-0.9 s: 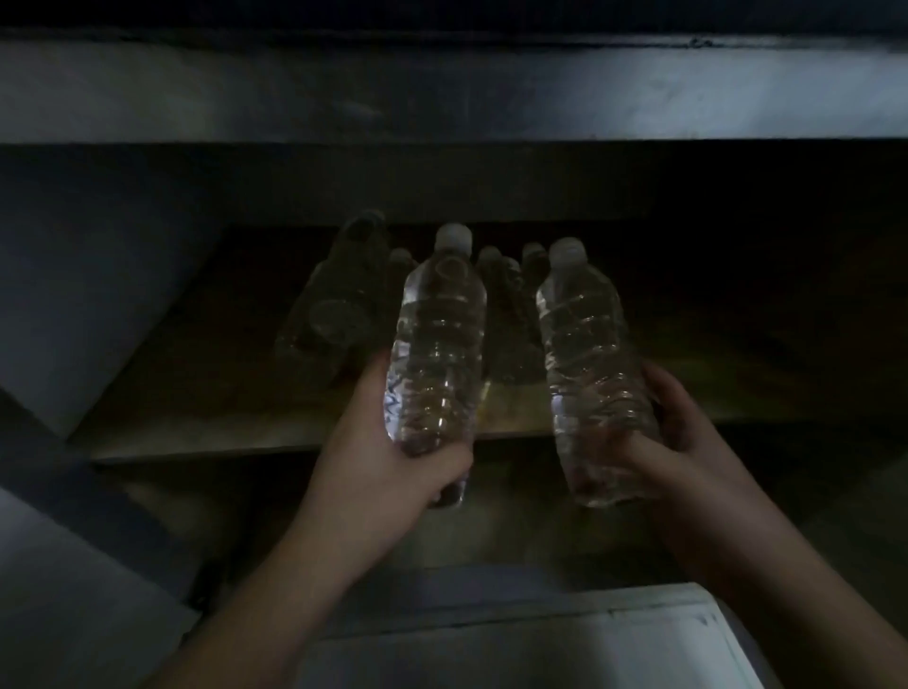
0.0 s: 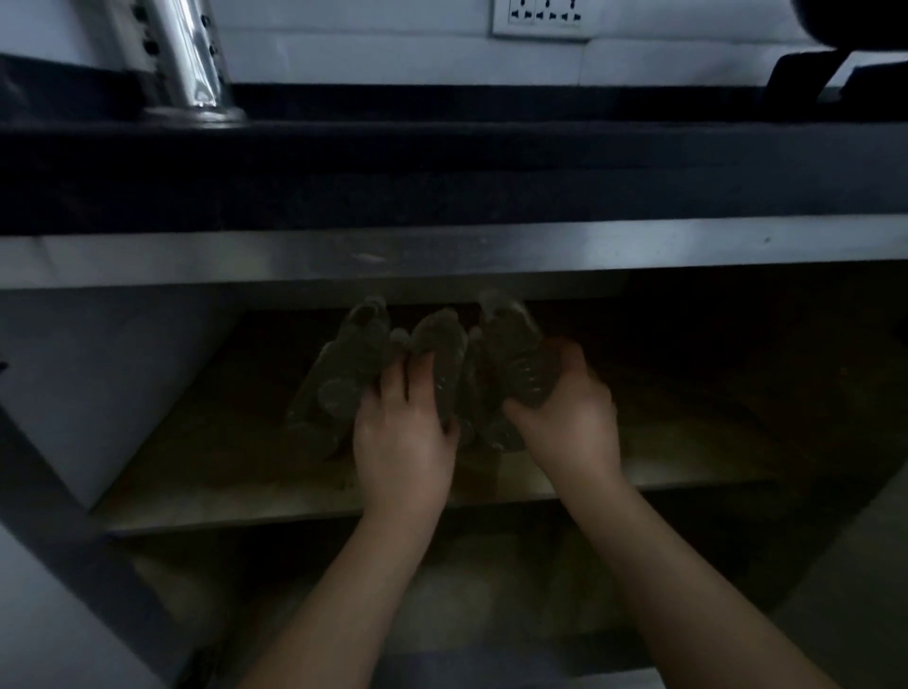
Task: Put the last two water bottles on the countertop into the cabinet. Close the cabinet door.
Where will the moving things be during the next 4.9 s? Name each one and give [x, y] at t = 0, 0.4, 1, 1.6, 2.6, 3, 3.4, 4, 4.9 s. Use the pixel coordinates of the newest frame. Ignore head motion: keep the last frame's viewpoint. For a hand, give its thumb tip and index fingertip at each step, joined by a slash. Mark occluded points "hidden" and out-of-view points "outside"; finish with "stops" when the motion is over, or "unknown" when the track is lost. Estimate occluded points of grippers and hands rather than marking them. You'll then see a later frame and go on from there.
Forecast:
pale green cabinet door: [50, 632] [50, 632] [50, 632] [50, 632] [50, 632] [50, 632] [50, 632] [50, 632] outside
pale green cabinet door: [863, 597] [863, 597] [863, 597] [863, 597] [863, 597] [863, 597] outside outside outside
right hand: [500, 393]/[545, 340] [501, 389]/[532, 344] [493, 403]/[526, 337] [504, 429]/[532, 372] unknown

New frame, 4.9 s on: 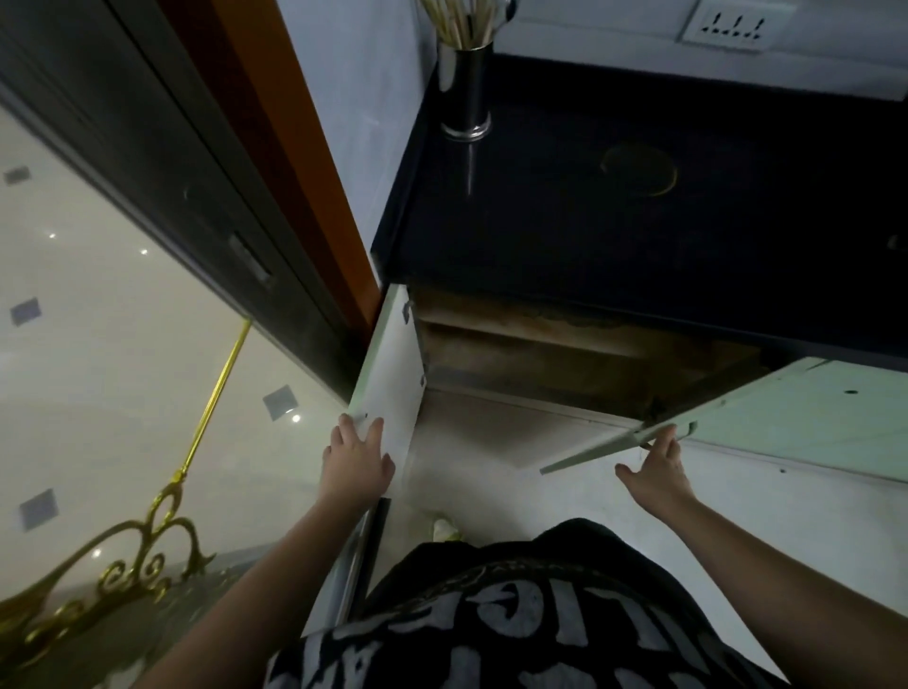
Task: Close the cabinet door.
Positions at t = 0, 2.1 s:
pale green cabinet door: [389, 391] [502, 341]
left hand: [388, 459]/[373, 422] [549, 355]/[525, 328]

